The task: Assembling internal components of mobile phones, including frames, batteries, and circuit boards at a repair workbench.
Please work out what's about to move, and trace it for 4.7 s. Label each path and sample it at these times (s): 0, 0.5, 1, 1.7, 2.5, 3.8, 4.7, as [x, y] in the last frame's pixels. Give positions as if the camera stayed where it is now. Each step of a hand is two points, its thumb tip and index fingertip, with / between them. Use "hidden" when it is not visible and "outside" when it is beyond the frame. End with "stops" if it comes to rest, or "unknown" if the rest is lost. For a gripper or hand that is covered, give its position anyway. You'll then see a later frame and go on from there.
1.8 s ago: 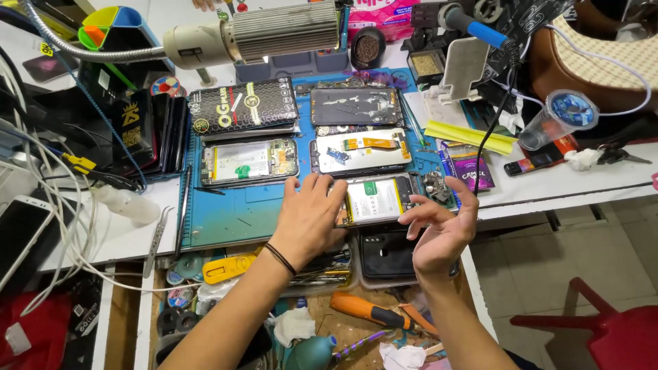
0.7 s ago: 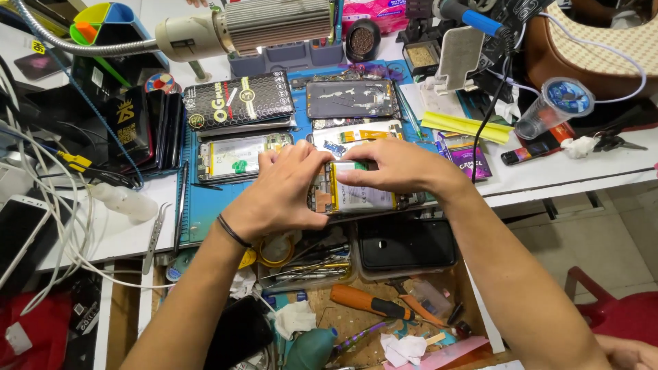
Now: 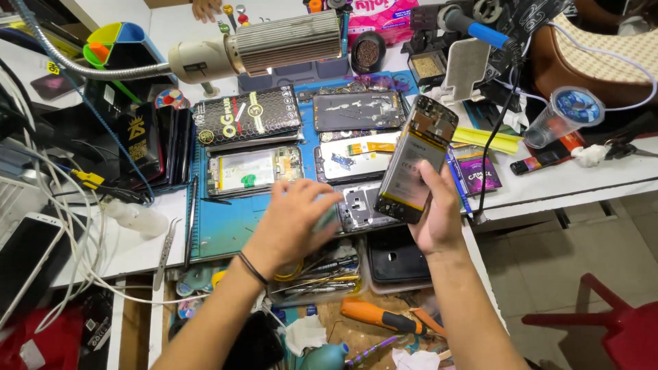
opened Oppo phone body with battery: [417, 159] [412, 176] [424, 173] [466, 162] [348, 198] [365, 194] [364, 195]
black phone midframe: [362, 208] [362, 208] [370, 198] [378, 196] [321, 233] [322, 195] [312, 195]
left hand: [333, 224]/[343, 198] [351, 225]/[356, 214] [356, 237]/[350, 209] [346, 244]/[342, 199] [264, 258]/[288, 227] [357, 218]/[320, 190] [329, 214]/[300, 188]
right hand: [423, 164]/[423, 143] [416, 177]/[412, 159] [428, 176]/[426, 155] [476, 167]/[471, 146] [358, 217]/[345, 188] [343, 231]/[352, 247] [357, 228]/[338, 219]

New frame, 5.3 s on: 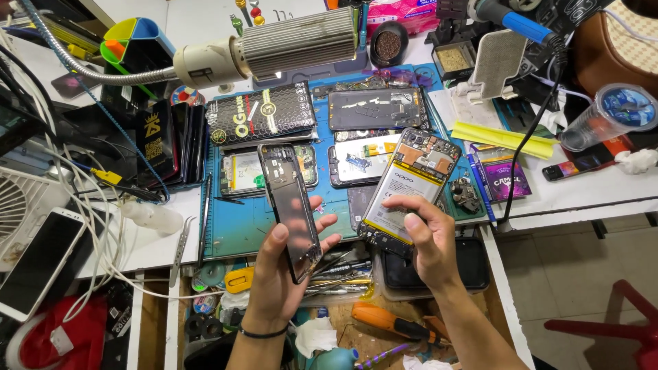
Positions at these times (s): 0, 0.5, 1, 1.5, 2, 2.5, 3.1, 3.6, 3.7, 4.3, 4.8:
opened Oppo phone body with battery: [409, 192] [399, 198] [378, 207] [395, 198] [377, 209] [368, 222] [372, 222] [367, 224] [368, 223] [370, 223] [367, 228]
black phone midframe: [291, 212] [312, 214] [340, 209] [366, 212] [368, 210] [367, 222] [371, 223] [366, 224] [368, 223] [369, 223] [366, 228]
left hand: [281, 229]/[315, 223] [312, 232]/[317, 195] [356, 244]/[329, 194] [389, 242]/[336, 193] [392, 241]/[334, 193] [338, 233]/[336, 214] [325, 187]/[329, 167] [330, 172]/[338, 174] [332, 175]/[339, 172] [334, 174]/[338, 160] [331, 180]/[334, 160]
right hand: [410, 219]/[386, 209] [398, 227]/[391, 203] [368, 228]/[378, 186] [401, 226]/[384, 187] [389, 221]/[375, 188] [392, 218]/[366, 190] [399, 212]/[379, 182] [395, 213]/[374, 183] [393, 211]/[373, 179] [390, 210]/[370, 180] [387, 216]/[369, 183]

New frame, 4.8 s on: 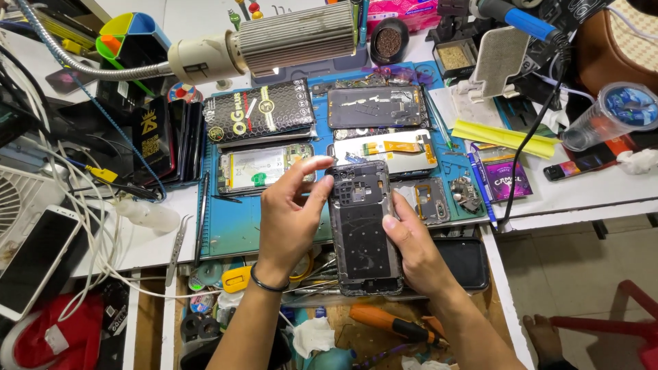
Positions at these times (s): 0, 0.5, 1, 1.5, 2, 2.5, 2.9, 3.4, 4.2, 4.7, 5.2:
opened Oppo phone body with battery: [365, 227] [365, 227] [372, 217] [374, 215] [370, 221] [388, 213] [385, 217] [386, 219] [383, 224] [371, 233] [364, 252]
black phone midframe: [364, 227] [365, 229] [375, 217] [375, 215] [343, 214] [238, 237] [221, 246] [210, 239] [228, 242] [244, 230] [248, 226]
left hand: [329, 179]/[332, 159] [334, 180]/[345, 175] [362, 224]/[327, 180] [385, 255]/[327, 185] [337, 243]/[306, 187] [207, 249]/[255, 221] [226, 290]/[222, 235] [173, 262]/[223, 259] [210, 250]/[212, 219] [236, 219]/[235, 199] [315, 194]/[323, 191]
right hand: [386, 215]/[367, 182] [386, 214]/[366, 182] [396, 205]/[375, 188] [396, 209]/[372, 183] [401, 207]/[379, 178] [426, 200]/[395, 176] [422, 201]/[390, 178] [420, 199]/[385, 180] [412, 206]/[390, 171] [406, 213]/[381, 180] [390, 223]/[355, 196]

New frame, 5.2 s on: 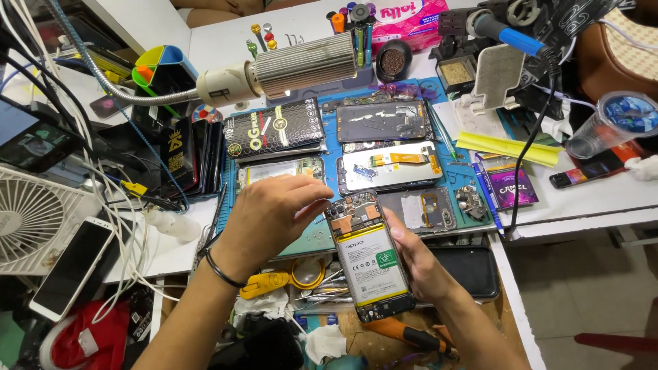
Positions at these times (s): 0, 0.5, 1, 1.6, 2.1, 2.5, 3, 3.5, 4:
opened Oppo phone body with battery: [370, 256] [417, 217] [435, 207] [400, 237] [390, 250] [391, 252] [396, 265] [398, 271] [397, 272]
black phone midframe: [261, 228] [264, 221] [269, 211] stops
straight metal tweezers: hidden hidden hidden [262, 265] [255, 214] [247, 214] [271, 224] [273, 227] [271, 229]
left hand: [323, 202]/[330, 198] [293, 211]/[300, 202] [334, 290]/[332, 293] [284, 271]/[281, 266] [252, 211]/[258, 207] [260, 220]/[252, 201] [290, 227]/[285, 218] [290, 230]/[285, 222] [289, 231]/[284, 225]
right hand: [394, 228]/[361, 204] [444, 194]/[412, 170] [474, 184]/[473, 147] [428, 210]/[390, 190] [415, 221]/[401, 177] [418, 221]/[397, 178] [422, 227]/[387, 188] [424, 228]/[385, 191] [423, 230]/[383, 194]

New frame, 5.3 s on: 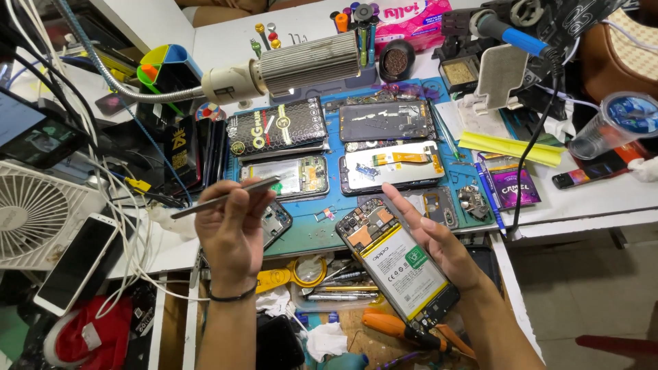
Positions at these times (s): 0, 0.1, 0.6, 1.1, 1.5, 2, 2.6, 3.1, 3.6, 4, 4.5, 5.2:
opened Oppo phone body with battery: [397, 263] [396, 262] [396, 263] [395, 264] [395, 263] [419, 230] [422, 229] [442, 211] [397, 230] [363, 247] [390, 237] [391, 236]
black phone midframe: [270, 226] [270, 226] [270, 226] [270, 226] [270, 226] [270, 226] [270, 226] [270, 226] [252, 228] [236, 222] [318, 229] [281, 223]
straight metal tweezers: [228, 197] [224, 201] [265, 232] [268, 233] [269, 231] [262, 224] [289, 228] hidden hidden hidden hidden hidden
left hand: [240, 195]/[238, 185] [238, 198]/[237, 188] [288, 233]/[282, 225] [292, 234]/[288, 226] [291, 229]/[288, 225] [285, 223]/[282, 214] [307, 231]/[303, 219] [355, 301]/[344, 288] [249, 262]/[228, 202] [258, 258]/[221, 205] [311, 242]/[300, 206] [258, 232]/[286, 209]
right hand: [428, 221]/[385, 183] [425, 221]/[383, 181] [422, 221]/[384, 185] [422, 221]/[383, 186] [423, 220]/[385, 186] [457, 195]/[427, 155] [463, 193]/[431, 154] [492, 184]/[468, 141] [432, 212]/[425, 160] [405, 207]/[381, 155] [426, 222]/[426, 190] [426, 223]/[398, 203]

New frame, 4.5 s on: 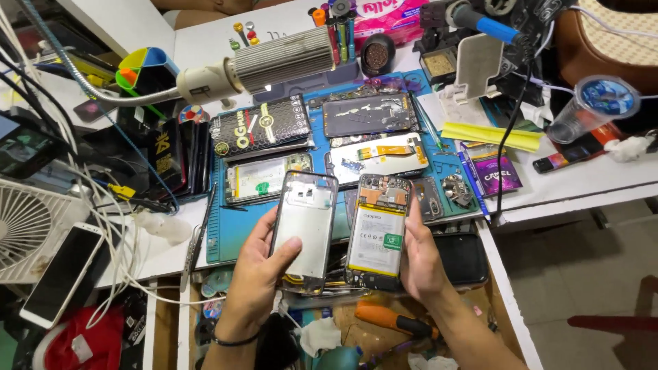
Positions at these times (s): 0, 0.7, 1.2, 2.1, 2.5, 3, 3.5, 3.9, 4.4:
opened Oppo phone body with battery: [378, 233] [380, 232] [378, 235] [375, 238] [375, 235] [379, 230] [370, 241] [372, 247] [368, 250]
black phone midframe: [303, 228] [263, 224] [229, 236] [317, 233] [337, 231] [363, 231] [366, 241] [368, 247] [364, 251]
left hand: [299, 241]/[289, 206] [245, 234]/[273, 210] [254, 262]/[233, 234] [308, 250]/[326, 220] [350, 268]/[346, 224] [389, 264]/[364, 225] [336, 251]/[342, 237] [336, 242]/[333, 205] [338, 192]/[348, 200]
right hand: [413, 217]/[413, 185] [414, 218]/[387, 200] [414, 220]/[389, 197] [384, 238]/[381, 206] [378, 236]/[386, 194] [382, 244]/[375, 202] [384, 239]/[379, 204] [389, 238]/[379, 200] [385, 244]/[376, 204]

